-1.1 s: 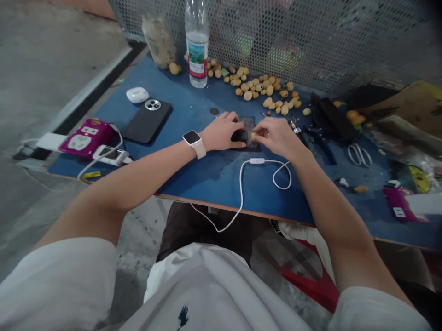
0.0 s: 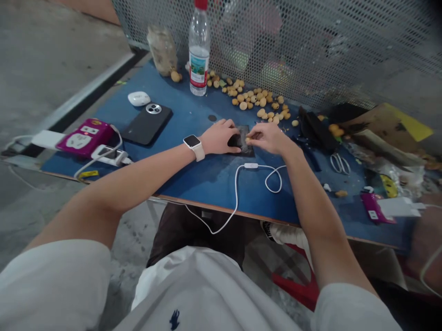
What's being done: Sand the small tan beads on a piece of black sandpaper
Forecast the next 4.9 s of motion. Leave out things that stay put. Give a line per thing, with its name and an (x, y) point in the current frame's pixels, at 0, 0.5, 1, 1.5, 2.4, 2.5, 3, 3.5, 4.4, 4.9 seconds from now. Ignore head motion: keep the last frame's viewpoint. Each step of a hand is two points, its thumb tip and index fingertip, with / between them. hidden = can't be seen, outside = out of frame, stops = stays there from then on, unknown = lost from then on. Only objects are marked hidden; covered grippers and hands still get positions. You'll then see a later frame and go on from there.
small tan bead: (248, 140) (246, 129) (246, 130) (245, 138) (245, 128) (245, 135) (247, 134) (247, 126) (247, 135) (244, 134)
right hand: (242, 142)/(244, 139) (241, 133)/(243, 131) (242, 135)/(243, 132) (241, 139)/(241, 139) (242, 130)/(242, 128) (241, 137)/(241, 134) (242, 136)/(241, 134) (242, 128)/(243, 127) (241, 137)/(241, 135) (240, 136)/(239, 136)

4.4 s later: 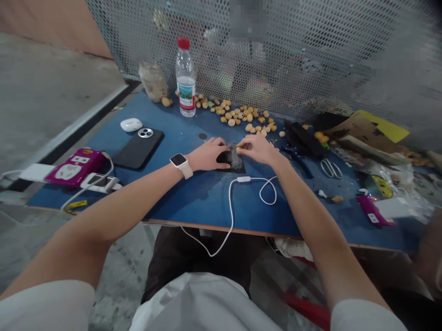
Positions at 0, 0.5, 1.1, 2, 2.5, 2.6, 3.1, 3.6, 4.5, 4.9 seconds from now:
small tan bead: (238, 149) (235, 148) (231, 151) (232, 144) (232, 142) (227, 149) (224, 156) (225, 153) (231, 145) (232, 149)
left hand: (229, 165)/(229, 152) (228, 166)/(230, 152) (229, 166)/(230, 141) (229, 166)/(232, 141) (229, 165)/(229, 138) (229, 166)/(230, 139) stops
right hand: (233, 151)/(233, 150) (232, 151)/(231, 150) (228, 151)/(229, 151) (227, 147)/(229, 148) (227, 144)/(228, 145) (223, 150)/(225, 150) (222, 153)/(221, 154) (224, 153)/(222, 154) (229, 150)/(226, 153) (230, 153)/(226, 158)

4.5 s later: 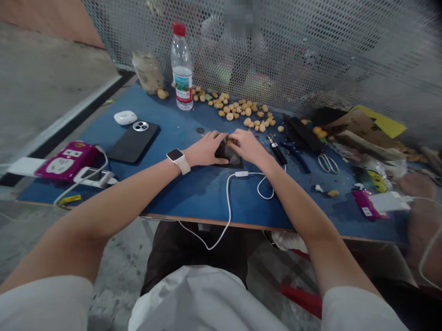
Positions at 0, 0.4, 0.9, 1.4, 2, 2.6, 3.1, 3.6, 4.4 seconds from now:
small tan bead: (230, 141) (230, 145) (226, 156) (229, 148) (228, 154) (230, 150) (233, 148) (233, 148) (232, 153)
right hand: (228, 146)/(224, 149) (228, 149)/(225, 153) (225, 155)/(219, 158) (228, 152)/(222, 154) (226, 155)/(222, 159) (230, 154)/(224, 152) (232, 149)/(230, 148) (232, 148)/(229, 147) (232, 155)/(229, 153)

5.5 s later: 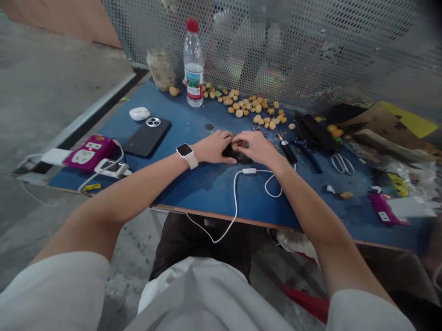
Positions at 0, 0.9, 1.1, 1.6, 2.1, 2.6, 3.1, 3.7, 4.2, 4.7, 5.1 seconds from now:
left hand: (236, 163)/(235, 146) (238, 165)/(237, 134) (237, 165)/(239, 135) (236, 164)/(237, 135) (237, 164)/(238, 135) (237, 165)/(240, 136) (237, 164)/(239, 136) (237, 165)/(239, 135) (238, 165)/(240, 137) (236, 164)/(238, 136) (235, 164)/(237, 134)

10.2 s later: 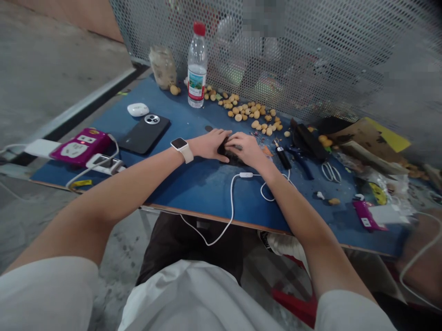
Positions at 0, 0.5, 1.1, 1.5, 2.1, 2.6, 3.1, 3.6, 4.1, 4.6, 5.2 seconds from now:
left hand: (230, 162)/(235, 136) (229, 162)/(234, 135) (230, 161)/(235, 134) (229, 162)/(234, 138) (228, 161)/(234, 134) (228, 162)/(234, 134) (228, 161)/(232, 134) (228, 162)/(234, 136) (229, 161)/(234, 136) (228, 162)/(234, 130) (229, 163)/(232, 122)

